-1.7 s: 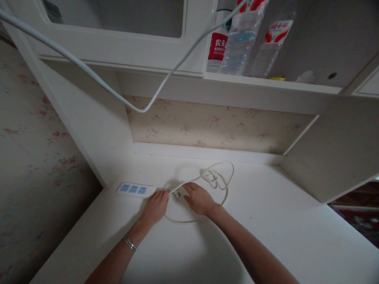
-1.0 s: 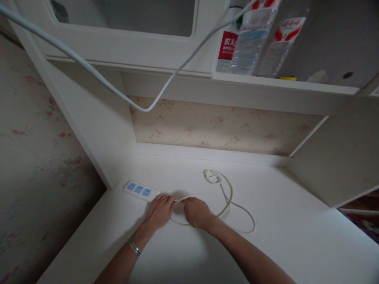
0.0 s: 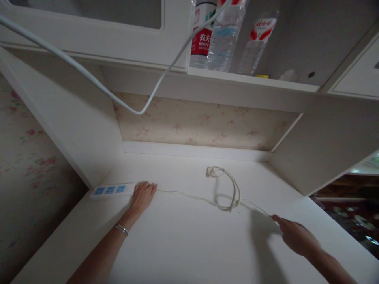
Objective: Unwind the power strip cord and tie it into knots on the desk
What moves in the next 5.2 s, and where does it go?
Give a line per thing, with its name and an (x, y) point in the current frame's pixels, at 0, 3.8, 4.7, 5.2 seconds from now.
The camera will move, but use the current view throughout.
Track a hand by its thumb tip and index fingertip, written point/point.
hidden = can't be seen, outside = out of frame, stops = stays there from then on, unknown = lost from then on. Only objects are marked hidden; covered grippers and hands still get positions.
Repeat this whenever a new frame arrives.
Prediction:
left hand: (156, 186)/(154, 190) (165, 192)/(172, 191) (144, 191)/(146, 182) (151, 192)/(152, 187)
right hand: (288, 236)/(271, 220) (168, 182)/(168, 190) unknown

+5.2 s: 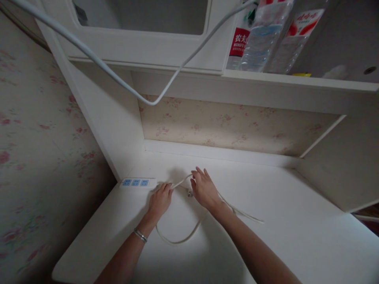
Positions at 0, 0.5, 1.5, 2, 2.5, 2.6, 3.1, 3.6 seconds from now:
white power strip with blue sockets and cord: (138, 183) (139, 183) (138, 183) (139, 182) (140, 184) (140, 184) (149, 195) (152, 202)
left hand: (171, 190)/(172, 185) (171, 187)/(171, 192) (178, 189)/(173, 192) (176, 188)/(173, 191) (170, 193)/(172, 194) (170, 193)/(172, 195) (186, 197)/(187, 200) (189, 195)/(194, 199)
right hand: (193, 182)/(190, 178) (172, 193)/(172, 190) (273, 200)/(275, 210) unknown

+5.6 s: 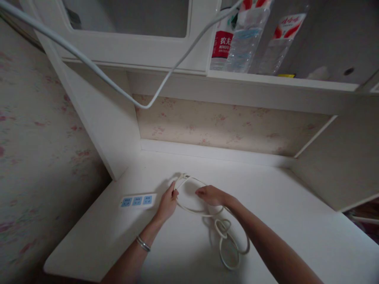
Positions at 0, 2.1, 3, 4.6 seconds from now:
white power strip with blue sockets and cord: (139, 201) (135, 197) (137, 203) (128, 201)
left hand: (177, 190)/(176, 182) (174, 180)/(175, 184) (172, 194)/(174, 198) (164, 191)/(164, 194)

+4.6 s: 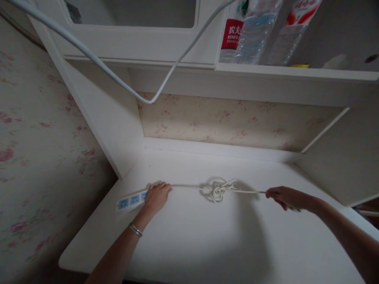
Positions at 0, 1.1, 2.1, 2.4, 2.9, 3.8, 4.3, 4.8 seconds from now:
white power strip with blue sockets and cord: (134, 200) (138, 206) (142, 209) (143, 210) (141, 208) (142, 205) (145, 205) (145, 209)
left hand: (170, 189)/(170, 191) (170, 187)/(172, 189) (175, 194)/(175, 183) (175, 196)/(176, 182) (178, 192)/(177, 192) (178, 193)/(176, 196) (179, 191)/(178, 194) (178, 192)/(181, 198)
right hand: (270, 193)/(267, 197) (188, 192)/(189, 202) (194, 195)/(192, 198) (195, 193)/(191, 184) (178, 191)/(179, 188) (239, 178)/(237, 180) (210, 221)/(213, 221) (178, 186)/(179, 191)

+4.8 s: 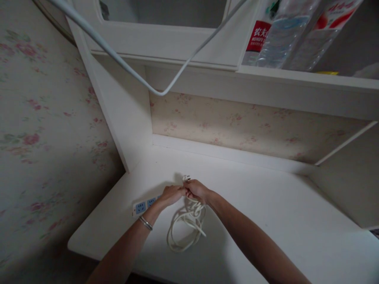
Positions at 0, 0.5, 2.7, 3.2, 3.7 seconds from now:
left hand: (184, 191)/(186, 197) (183, 190)/(183, 190) (184, 185)/(185, 183) (187, 187)/(186, 181) (184, 190)/(186, 190)
right hand: (184, 185)/(185, 190) (192, 196)/(190, 192) (193, 183)/(191, 183) (193, 191)/(191, 181) (198, 187)/(197, 189)

